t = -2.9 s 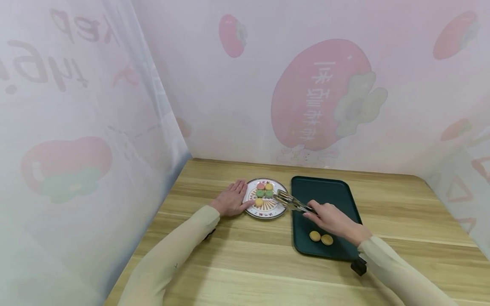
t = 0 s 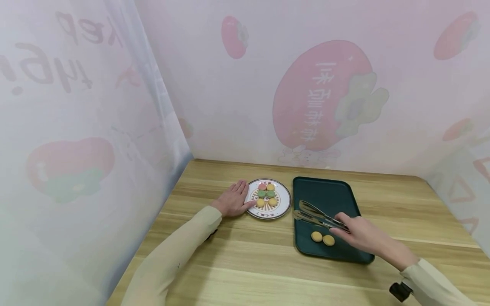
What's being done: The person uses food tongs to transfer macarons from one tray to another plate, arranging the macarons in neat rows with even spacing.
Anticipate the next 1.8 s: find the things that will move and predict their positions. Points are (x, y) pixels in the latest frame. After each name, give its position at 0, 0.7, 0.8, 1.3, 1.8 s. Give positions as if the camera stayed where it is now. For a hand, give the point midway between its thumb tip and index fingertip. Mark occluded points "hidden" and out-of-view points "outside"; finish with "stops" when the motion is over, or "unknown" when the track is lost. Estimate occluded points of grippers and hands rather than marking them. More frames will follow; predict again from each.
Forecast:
metal food tongs: (319, 217) (334, 232) (336, 233) (339, 238) (338, 238)
right hand: (324, 226) (339, 241) (340, 242) (343, 245) (342, 247)

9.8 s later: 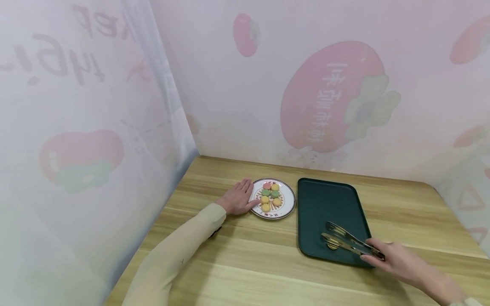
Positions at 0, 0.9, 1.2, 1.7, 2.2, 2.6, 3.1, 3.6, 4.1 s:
metal food tongs: (351, 241) (356, 247) (356, 246) (353, 243) (346, 236) (339, 227) (328, 220) (319, 214) (309, 210)
yellow macaron: (333, 244) (333, 244) (336, 239) (334, 235) (328, 227) (322, 219) (312, 214) (304, 208) (294, 205)
right hand: (355, 252) (359, 257) (360, 258) (359, 256) (351, 249) (344, 240) (335, 234) (325, 227) (314, 222)

